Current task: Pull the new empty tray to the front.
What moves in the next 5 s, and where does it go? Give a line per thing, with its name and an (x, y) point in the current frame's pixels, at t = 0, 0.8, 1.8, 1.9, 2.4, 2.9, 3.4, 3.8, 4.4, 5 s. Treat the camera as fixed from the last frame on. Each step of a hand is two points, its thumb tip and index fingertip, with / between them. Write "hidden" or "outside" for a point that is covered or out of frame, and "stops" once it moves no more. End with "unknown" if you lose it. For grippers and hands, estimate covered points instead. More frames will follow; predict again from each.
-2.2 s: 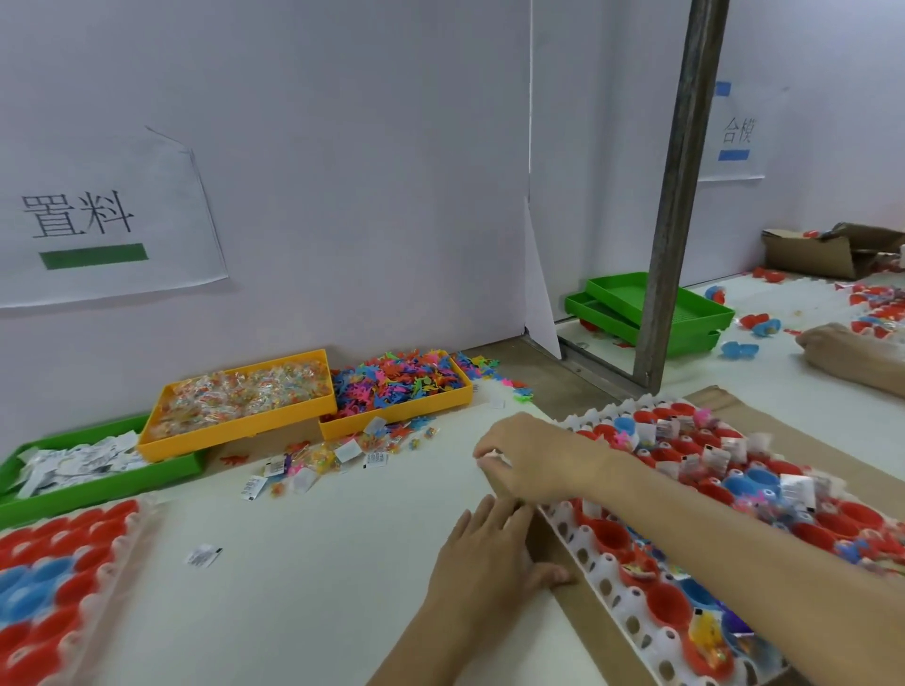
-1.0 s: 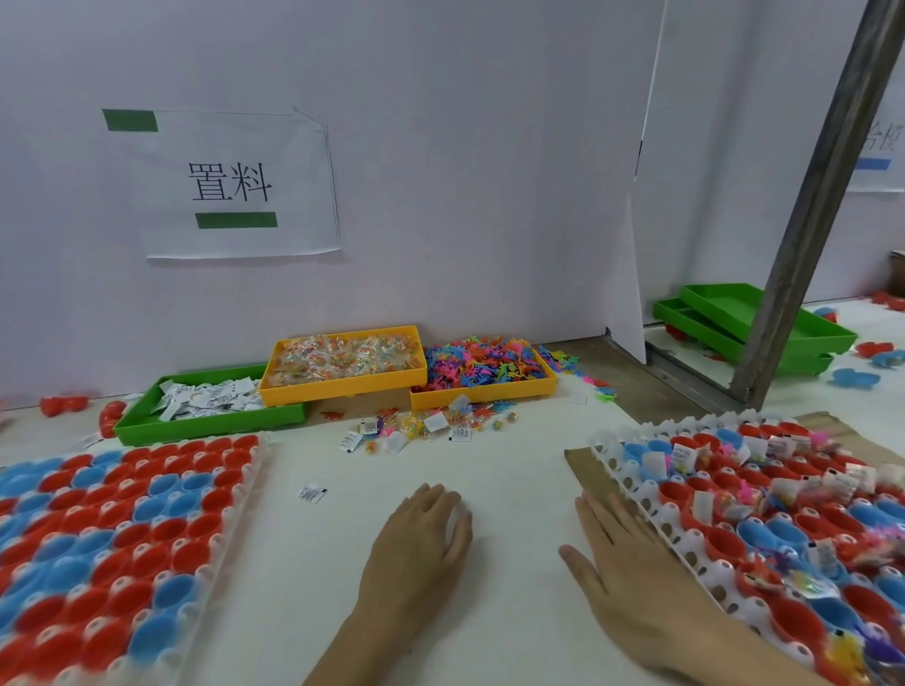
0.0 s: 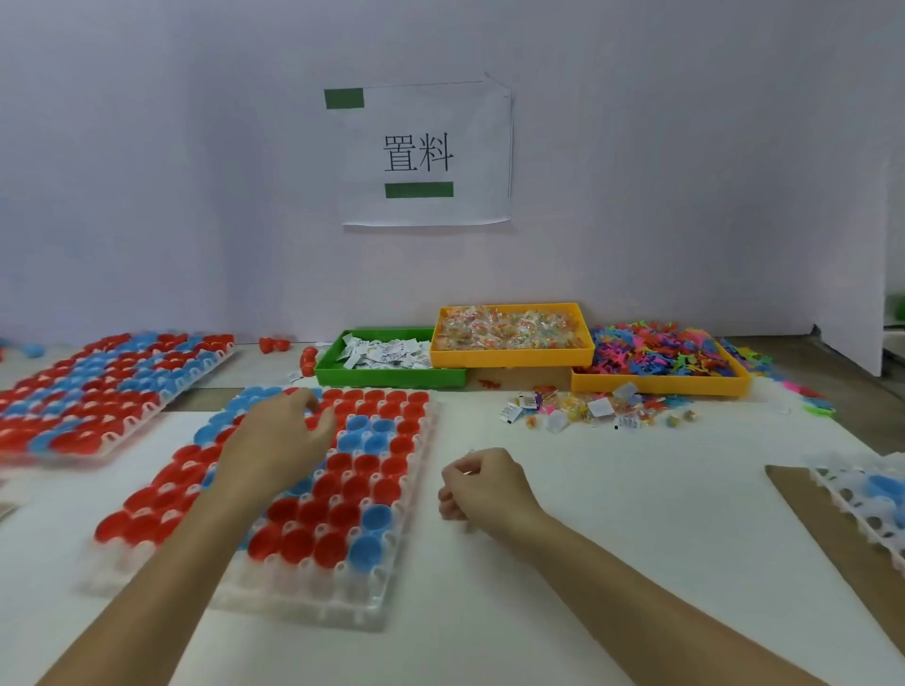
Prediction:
tray of empty red and blue egg halves: (283, 488) (291, 490) (483, 514) (534, 519) (640, 540) (639, 534) (603, 533) (548, 520) (544, 507) (541, 507)
small clear toy packet: hidden hidden hidden hidden (421, 417) (421, 417) (422, 423) (407, 413) (508, 383) hidden
left hand: (334, 403)/(321, 402) (243, 408)/(192, 423) (361, 418)/(353, 468) (398, 428)/(396, 488) (483, 456)/(488, 489) (474, 441)/(477, 431) (421, 425)/(414, 429) (416, 419)/(426, 418) (502, 371)/(507, 369) (407, 374)/(435, 388)
right hand: (454, 474)/(442, 491) (423, 467)/(416, 483) (645, 488)/(633, 497) (694, 497)/(685, 508) (789, 522)/(776, 526) (790, 517)/(793, 529) (752, 512)/(742, 514) (698, 496)/(683, 503) (713, 470)/(711, 485) (660, 397)/(638, 401)

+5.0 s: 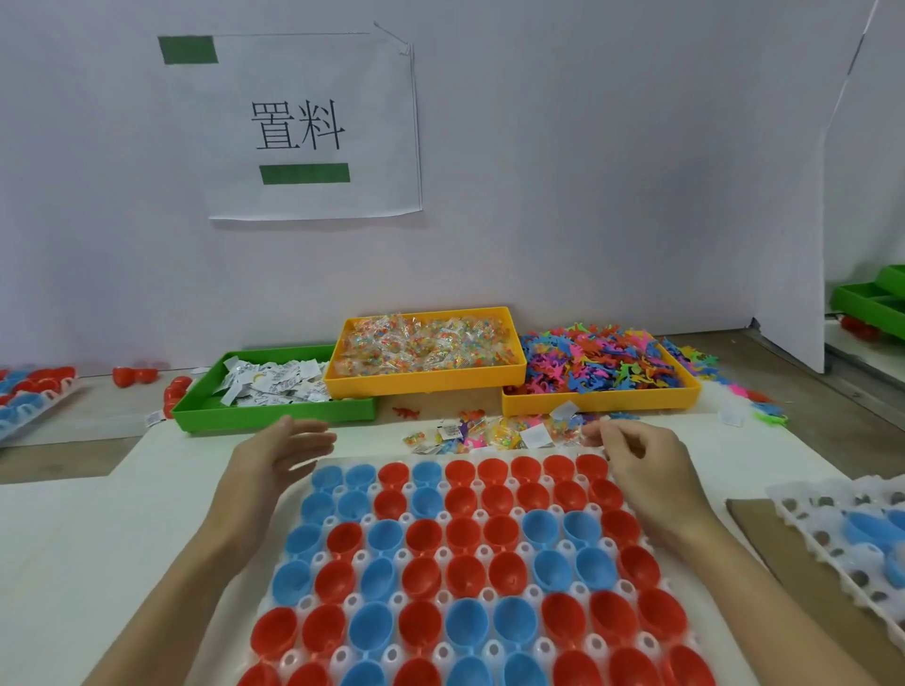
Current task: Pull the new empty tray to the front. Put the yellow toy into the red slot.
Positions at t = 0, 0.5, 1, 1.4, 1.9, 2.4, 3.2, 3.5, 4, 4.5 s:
tray of empty red and blue egg halves: (467, 580) (461, 595) (458, 589) (455, 586) (455, 586) (452, 584) (451, 566) (460, 558) stops
small red toy: hidden hidden hidden hidden hidden hidden hidden hidden (624, 442) (628, 415)
left hand: (285, 417)/(328, 430) (303, 445)/(340, 459) (295, 448)/(336, 461) (297, 450)/(334, 461) (300, 466)/(324, 463) (293, 483)/(311, 475) (300, 465)/(318, 453) (307, 457)/(325, 447) (296, 456)/(323, 445) (296, 456)/(323, 445)
right hand: (603, 422)/(578, 429) (606, 427)/(580, 441) (614, 407)/(568, 420) (655, 417)/(630, 402) (637, 433)/(613, 413) (620, 429)/(594, 422) (628, 427)/(608, 412) (623, 428)/(606, 408) (617, 440)/(604, 413) (638, 418)/(622, 407)

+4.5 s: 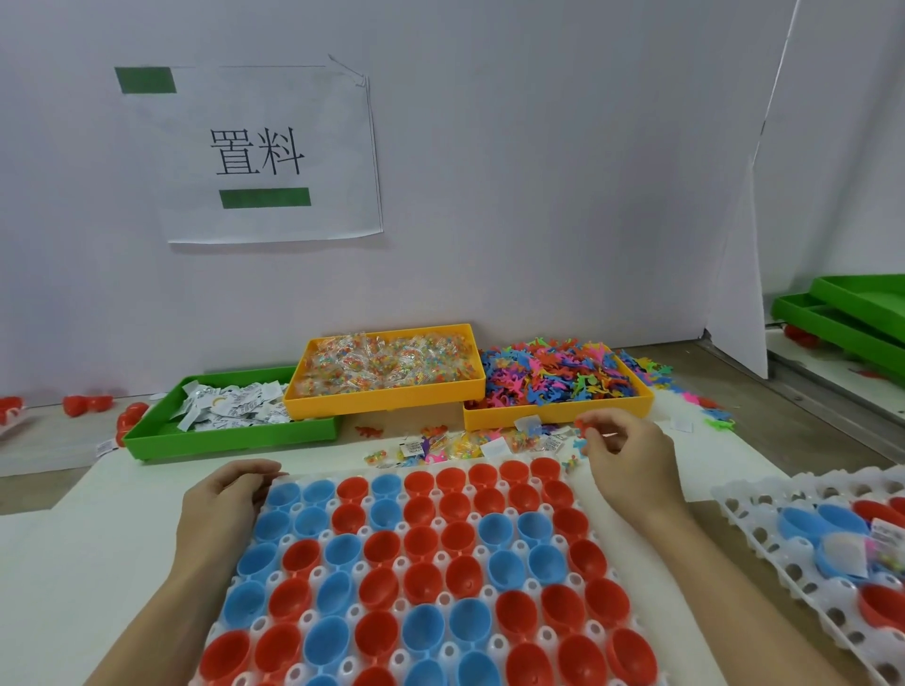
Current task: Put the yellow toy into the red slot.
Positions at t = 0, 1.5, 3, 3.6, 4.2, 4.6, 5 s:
small red toy: (581, 424) (555, 481) (556, 488) (556, 488) (556, 488) hidden hidden
small yellow toy in clear wrapper: hidden hidden (588, 457) (573, 438) (575, 454) (563, 480) (560, 489)
right hand: (592, 427)/(577, 417) (549, 458)/(549, 463) (560, 460)/(564, 457) (576, 435)/(568, 431) (577, 437)/(561, 439) (558, 462)/(548, 460) (549, 471)/(546, 472)

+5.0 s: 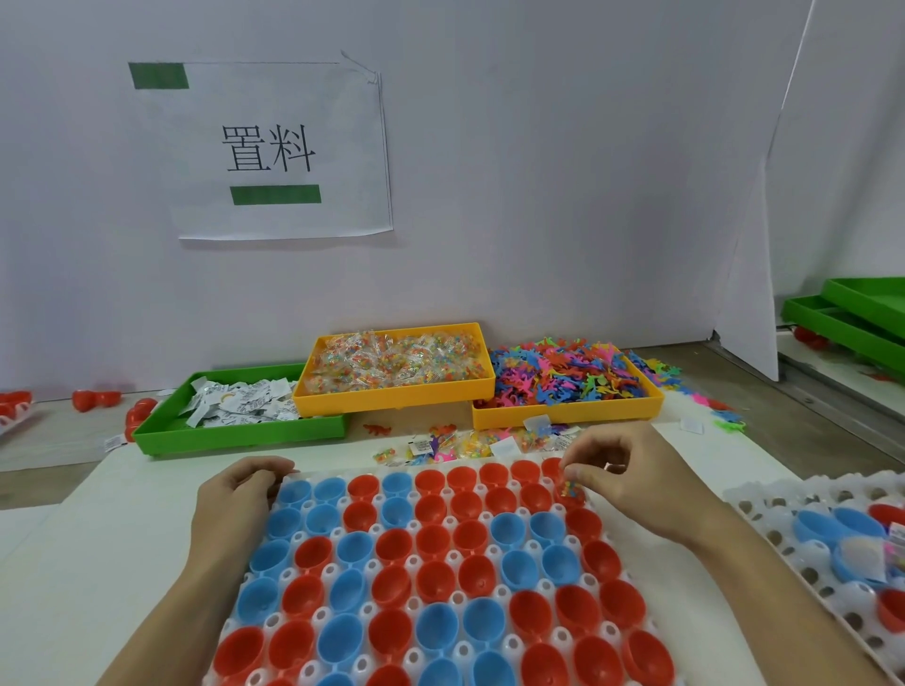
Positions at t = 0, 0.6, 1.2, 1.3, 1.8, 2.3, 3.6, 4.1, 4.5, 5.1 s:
small yellow toy in clear wrapper: (571, 489) (574, 495) (574, 491) (571, 485) (571, 493) (590, 443) (595, 418) (585, 432) (576, 430) (559, 437)
left hand: (264, 476)/(293, 464) (263, 475)/(295, 464) (263, 474)/(295, 464) (263, 473)/(294, 465) (263, 474)/(295, 465) (246, 461)/(276, 451) (542, 405)/(537, 410) (569, 449)/(562, 444) (543, 412)/(561, 418) (575, 434)/(566, 426)
right hand: (561, 471)/(558, 472) (563, 481)/(558, 479) (564, 471)/(555, 469) (567, 466)/(558, 462) (560, 482)/(557, 475) (592, 423)/(587, 427) (607, 402)/(604, 402) (590, 419)/(591, 411) (586, 421)/(581, 416) (567, 424)/(562, 412)

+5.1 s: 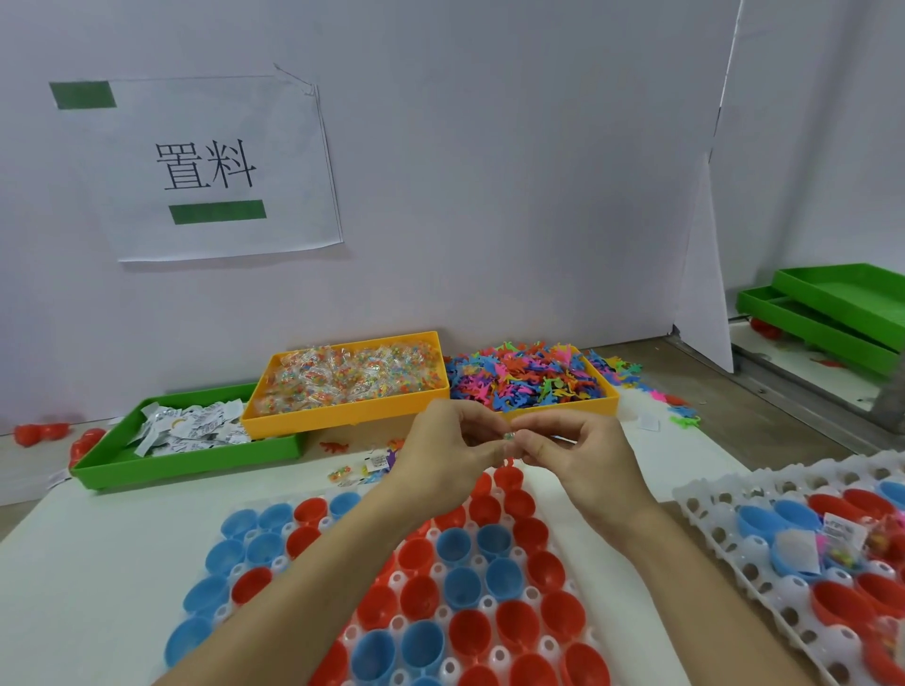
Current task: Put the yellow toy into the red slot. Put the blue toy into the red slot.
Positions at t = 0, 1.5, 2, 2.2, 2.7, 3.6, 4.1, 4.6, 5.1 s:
small yellow toy in clear wrapper: (509, 446) (511, 466) (509, 471) stops
left hand: (522, 442)/(514, 434) (488, 455)/(515, 446) (499, 460)/(518, 449) (502, 463)/(519, 447) (510, 461)/(515, 444) (481, 432)/(498, 422) (484, 433)/(500, 425) (482, 435)/(501, 427) (489, 435)/(507, 428)
right hand: (515, 432)/(508, 421) (515, 452)/(504, 457) (509, 460)/(504, 466) (505, 467)/(502, 467) (543, 420)/(527, 434) (531, 447)/(532, 442) (529, 448)/(531, 442) (533, 445)/(536, 438) (537, 452)/(540, 445)

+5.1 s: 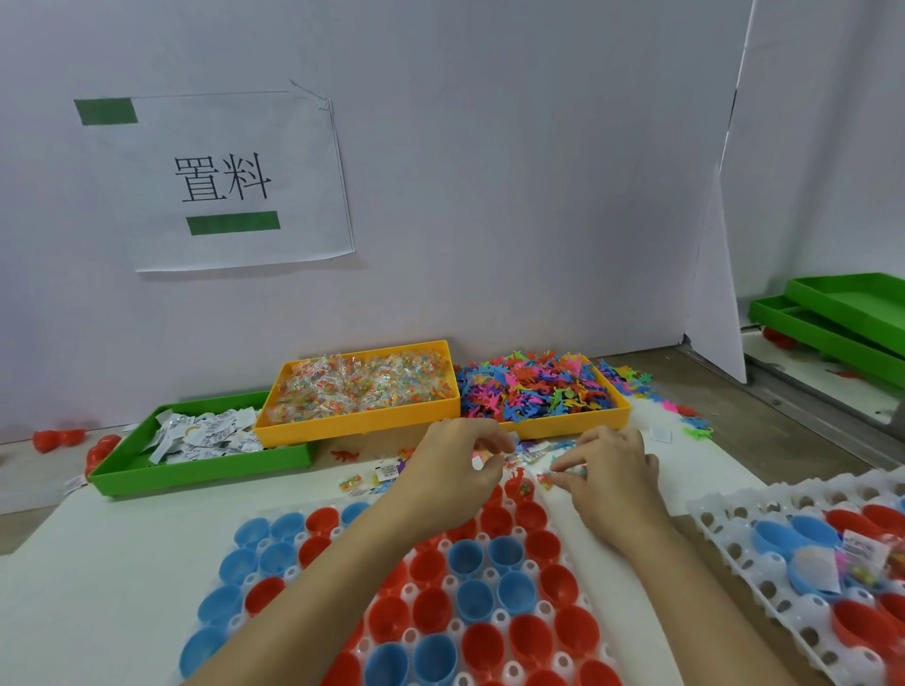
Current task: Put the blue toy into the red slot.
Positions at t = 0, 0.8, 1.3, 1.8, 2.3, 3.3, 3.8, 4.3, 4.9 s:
small toy packet with white label: hidden (559, 452) (530, 457) (521, 467) (518, 467) (520, 478) stops
left hand: (500, 446)/(518, 439) (536, 473)/(523, 468) (527, 474)/(529, 473) (530, 473)/(532, 474) (539, 480)/(524, 480) (518, 460)/(519, 459) (524, 467)/(518, 469) (510, 458)/(511, 450) (340, 406)/(353, 409)
right hand: (548, 463)/(551, 455) (561, 455)/(560, 418) (532, 451)/(521, 440) (523, 463)/(511, 460) (525, 459)/(512, 458) (524, 464)/(506, 448) (526, 465)/(505, 447) (577, 451)/(557, 444) (549, 469)/(547, 461)

